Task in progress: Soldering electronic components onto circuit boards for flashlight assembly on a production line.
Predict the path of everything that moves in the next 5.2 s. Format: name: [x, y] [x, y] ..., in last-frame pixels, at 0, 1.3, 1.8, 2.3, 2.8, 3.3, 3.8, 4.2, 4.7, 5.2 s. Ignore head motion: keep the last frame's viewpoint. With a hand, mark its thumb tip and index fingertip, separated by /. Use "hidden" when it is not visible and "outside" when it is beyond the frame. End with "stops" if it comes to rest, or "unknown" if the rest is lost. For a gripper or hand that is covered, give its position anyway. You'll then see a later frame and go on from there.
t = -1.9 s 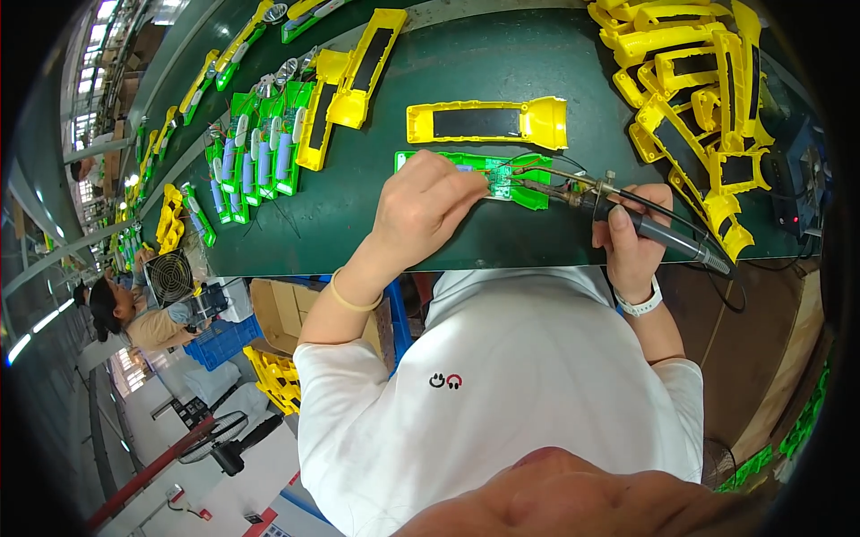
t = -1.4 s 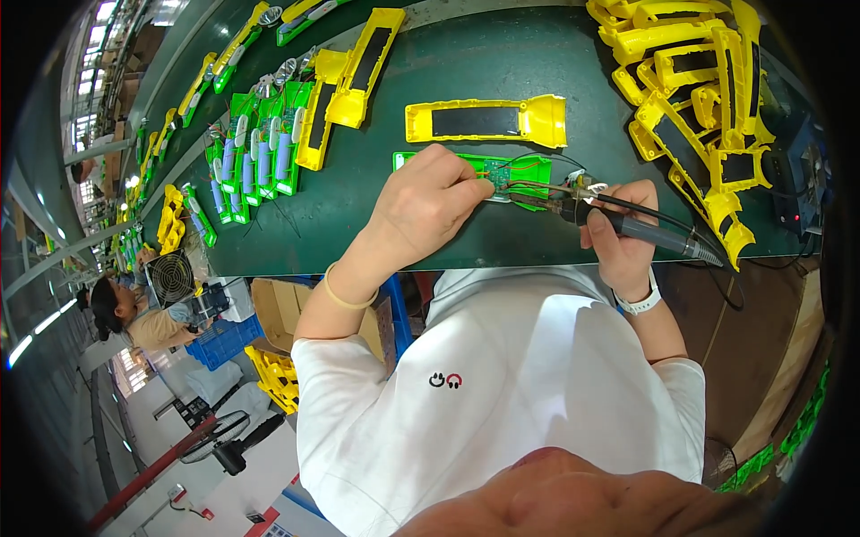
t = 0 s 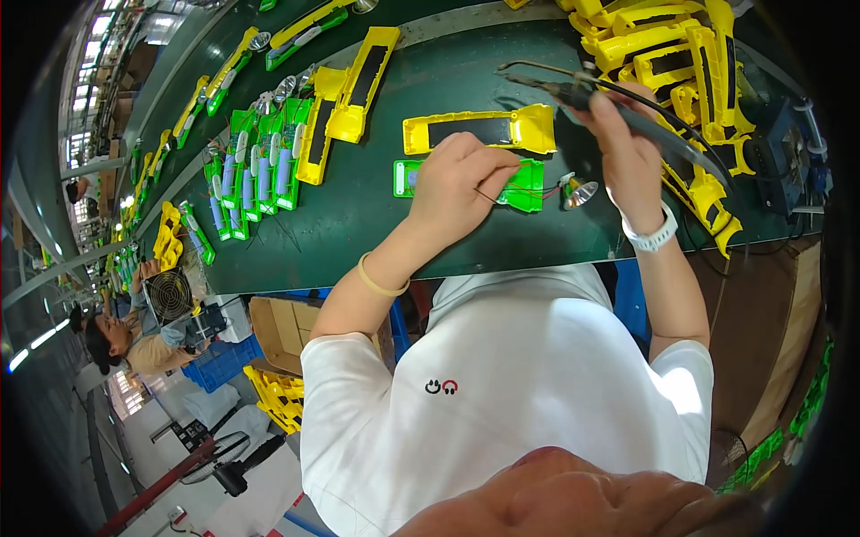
soldering iron with solder feeder: [611, 110] [605, 147] [588, 130] [581, 137] [525, 136] [522, 131] [668, 144] [658, 161] [704, 186] [570, 114]
green flashlight body with circuit board: [484, 183] [467, 186] [469, 191] [440, 185] [440, 185] [440, 185] [440, 185] [440, 185] [440, 185] [450, 222]
yellow flashlight shell with solar panel: [480, 130] [482, 142] [480, 145] [475, 143] [464, 142] [464, 142] [464, 142] [464, 142] [464, 144] [472, 190]
yellow flashlight shell with solar panel: hidden hidden hidden hidden hidden hidden hidden [608, 111] [545, 72] [545, 72]
left hand: [503, 172]/[504, 159] [477, 162]/[482, 155] [483, 161]/[485, 150] [420, 166]/[417, 153] [413, 154]/[414, 148] [409, 155]/[411, 150] [403, 152]/[405, 148] [403, 152]/[407, 146] [413, 134]/[415, 122] [426, 217]/[426, 198]
right hand: [597, 103]/[604, 90] [593, 147]/[606, 135] [565, 127]/[578, 111] [561, 137]/[577, 120] [498, 140]/[517, 128] [501, 137]/[521, 124] [678, 153]/[680, 131] [628, 152]/[651, 129] [697, 212]/[710, 171] [598, 169]/[595, 97]

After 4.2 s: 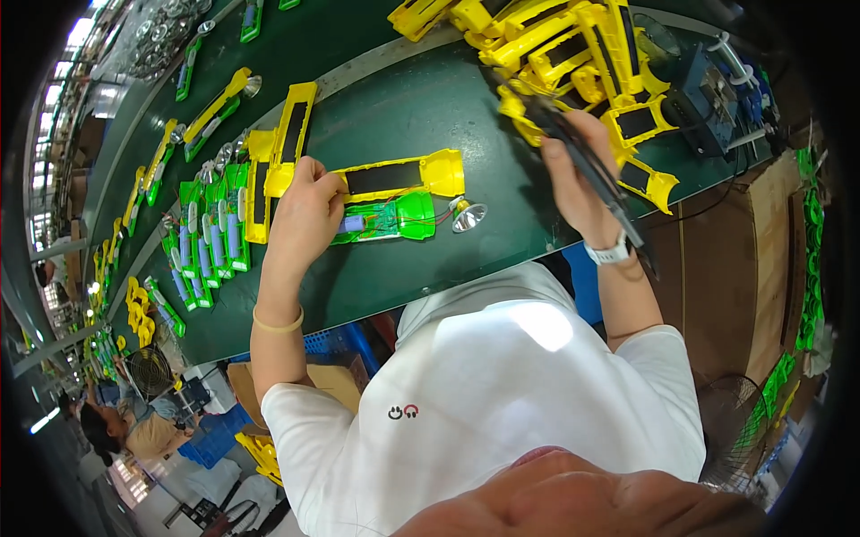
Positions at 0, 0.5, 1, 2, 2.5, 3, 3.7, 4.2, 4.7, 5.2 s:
soldering iron with solder feeder: [571, 145] [620, 153] [469, 125] [522, 172] [515, 152] [568, 147] [539, 208] [528, 209] [550, 197] [544, 202]
green flashlight body with circuit board: [376, 220] [376, 220] [387, 252] [234, 96] stops
yellow flashlight shell with solar panel: [394, 177] [391, 178] [402, 219] [230, 82] stops
green flashlight body with circuit board: hidden hidden hidden hidden [377, 203] [400, 210] [422, 206] [422, 207] [409, 205] [409, 205]
yellow flashlight shell with solar panel: [521, 114] [455, 93] [455, 93] [420, 138] [411, 163] [448, 163] stops
left hand: [337, 197]/[340, 190] [341, 178]/[340, 166] [367, 253]/[362, 235] [241, 38]/[212, 43] [334, 225]/[340, 174] [368, 231]/[295, 179] [410, 221]/[414, 211] [408, 219]/[409, 209] [408, 226]/[398, 196] [403, 229]/[420, 213]
right hand: [540, 145]/[558, 118] [618, 179]/[625, 138] [502, 167]/[492, 103] [525, 195]/[508, 187] [522, 164]/[509, 142] [599, 170]/[581, 133] [521, 208]/[540, 193] [510, 211]/[527, 195] [533, 199]/[551, 183] [533, 199]/[549, 186]

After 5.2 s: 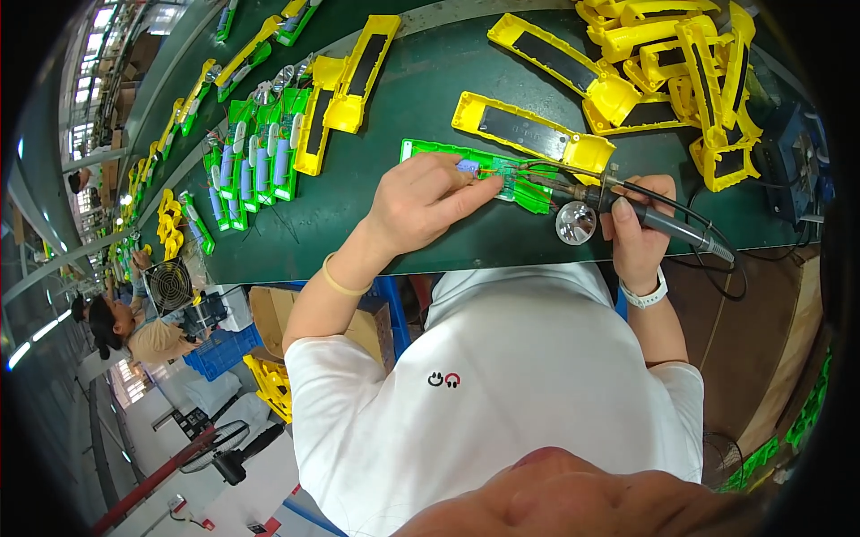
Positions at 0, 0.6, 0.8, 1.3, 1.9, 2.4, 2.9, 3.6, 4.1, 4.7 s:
soldering iron with solder feeder: [625, 208] [612, 214] [613, 211] [677, 188] [664, 167] [670, 210] [652, 213] [656, 182] [656, 191] [655, 231]
left hand: [470, 193]/[493, 183] [465, 193]/[486, 180] [465, 194]/[483, 180] [497, 193]/[503, 164] [526, 173]/[528, 164] [539, 172]/[546, 162] [535, 169]/[543, 161] [543, 170]/[543, 160] [539, 177]/[544, 157] [535, 168]/[534, 163]
right hand: [615, 202]/[633, 192] [592, 212]/[614, 200] [601, 206]/[621, 194] [705, 210]/[693, 179] [674, 172]/[672, 150] [661, 201]/[674, 195] [635, 206]/[655, 199] [641, 175]/[652, 161] [646, 190]/[663, 179] [638, 226]/[659, 215]

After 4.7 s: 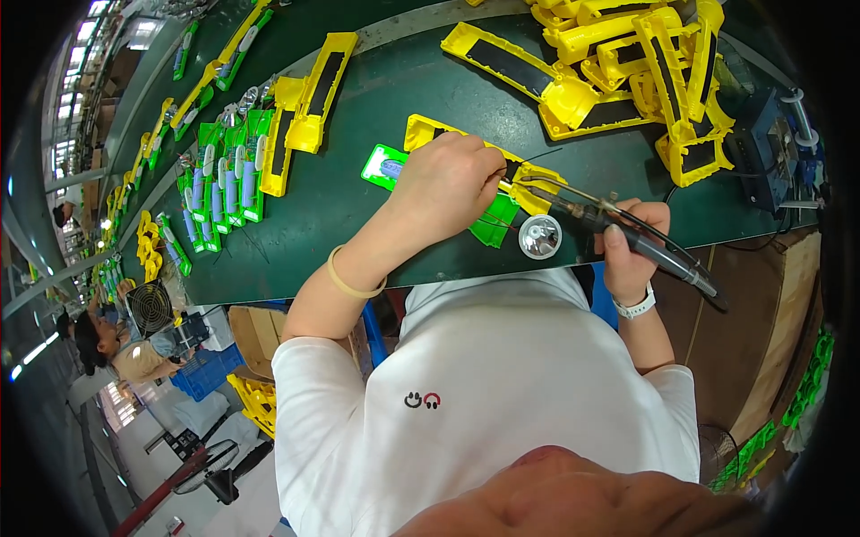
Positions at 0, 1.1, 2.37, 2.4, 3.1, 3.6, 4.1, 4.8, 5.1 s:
soldering iron with solder feeder: [621, 232] [613, 166] [546, 176] [544, 176] [627, 142] [613, 145] [586, 129] [551, 137] [561, 151]
green flashlight body with circuit board: [443, 196] [443, 196] [443, 196] [443, 196] [443, 196] [443, 196] [457, 242] [271, 17] [271, 17]
yellow flashlight shell with solar panel: [494, 160] [494, 159] [474, 158] [474, 158] [474, 158] [474, 158] [457, 217] [231, 21] [231, 21]
yellow flashlight shell with solar panel: [517, 71] [517, 71] [517, 71] [517, 71] [517, 71] [509, 87] [475, 89] [460, 87] [461, 96]
left hand: [494, 177]/[493, 172] [495, 174]/[493, 170] [420, 155]/[419, 150] [421, 156]/[419, 150] [420, 152]/[418, 146] [426, 128]/[428, 115] [422, 243]/[415, 217] outside outside
right hand: [603, 228]/[625, 216] [596, 158]/[606, 142] [515, 175]/[539, 161] [514, 176]/[538, 162] [629, 154]/[637, 127] [623, 166]/[623, 134] [596, 138]/[595, 113] [562, 183]/[570, 152] [561, 185]/[555, 162]

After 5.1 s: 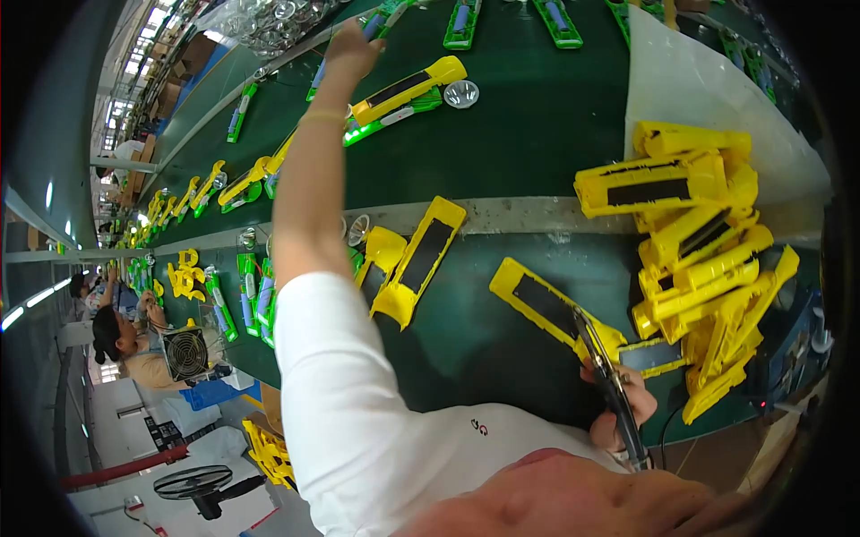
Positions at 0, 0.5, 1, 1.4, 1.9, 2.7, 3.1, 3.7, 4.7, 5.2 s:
soldering iron with solder feeder: [613, 387] [616, 391] [612, 405] [603, 402] [612, 403] [615, 403] [609, 401] [643, 403] [638, 407] [617, 398]
green flashlight body with circuit board: [376, 24] [504, 372] [509, 363] [514, 357] [512, 359] [511, 359] [511, 359] [511, 359] [485, 375] [484, 389]
yellow flashlight shell with solar panel: [554, 309] [510, 337] [503, 325] [503, 325] [503, 325] [503, 325] [503, 325] [503, 325] [515, 351] [517, 352]
left hand: [391, 45]/[363, 22] [469, 378]/[482, 348] [503, 375]/[505, 372] [500, 362]/[500, 360] [502, 365]/[500, 360] [491, 372]/[507, 374] [484, 374]/[507, 374] [492, 383]/[506, 376] [516, 363]/[523, 356] [512, 364]/[520, 361]
right hand: [601, 421]/[605, 388] [614, 406]/[620, 366] [607, 405]/[625, 391] [583, 399]/[605, 390] [602, 407]/[622, 391] [606, 401]/[625, 388] [596, 399]/[617, 386] [649, 404]/[653, 390] [637, 403]/[644, 391] [598, 393]/[617, 386]

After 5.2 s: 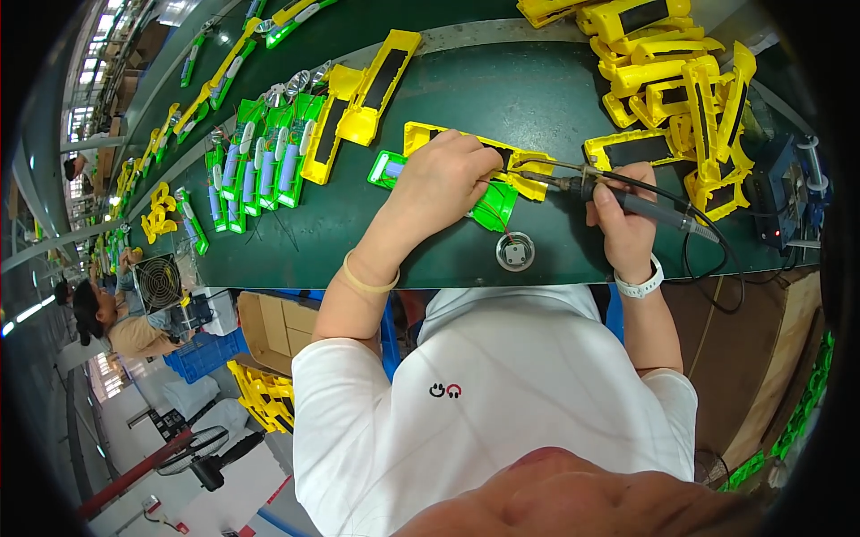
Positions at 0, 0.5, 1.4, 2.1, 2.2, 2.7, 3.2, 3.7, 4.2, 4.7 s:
soldering iron with solder feeder: [615, 196] [635, 200] [612, 190] [556, 197] [551, 196] [568, 200] [646, 151] [640, 179] [635, 175] [640, 198]
green flashlight body with circuit board: [457, 192] [457, 192] [457, 192] [457, 192] [457, 192] [457, 192] [457, 192] [452, 231] [475, 238] [375, 4]
yellow flashlight shell with solar panel: [486, 156] [486, 156] [495, 180] [485, 177] [485, 177] [485, 177] [485, 177] [486, 203] [491, 220] outside
yellow flashlight shell with solar panel: [636, 150] [636, 150] [636, 150] [636, 150] [636, 150] [636, 150] [533, 148] [558, 114] [554, 120] [553, 135]
left hand: [487, 178]/[494, 169] [485, 173]/[491, 166] [473, 224]/[464, 205] [432, 177]/[436, 169] [432, 175]/[436, 169] [433, 175]/[435, 170] [430, 175]/[432, 170] [429, 201]/[436, 173] [445, 240]/[447, 215] [380, 3]/outside
right hand: [592, 191]/[611, 184] [612, 190]/[630, 179] [594, 185]/[605, 171] [527, 197]/[549, 182] [522, 198]/[545, 184] [547, 201]/[569, 182] [643, 156]/[650, 128] [637, 186]/[642, 167] [644, 191]/[645, 168] [642, 206]/[640, 187]

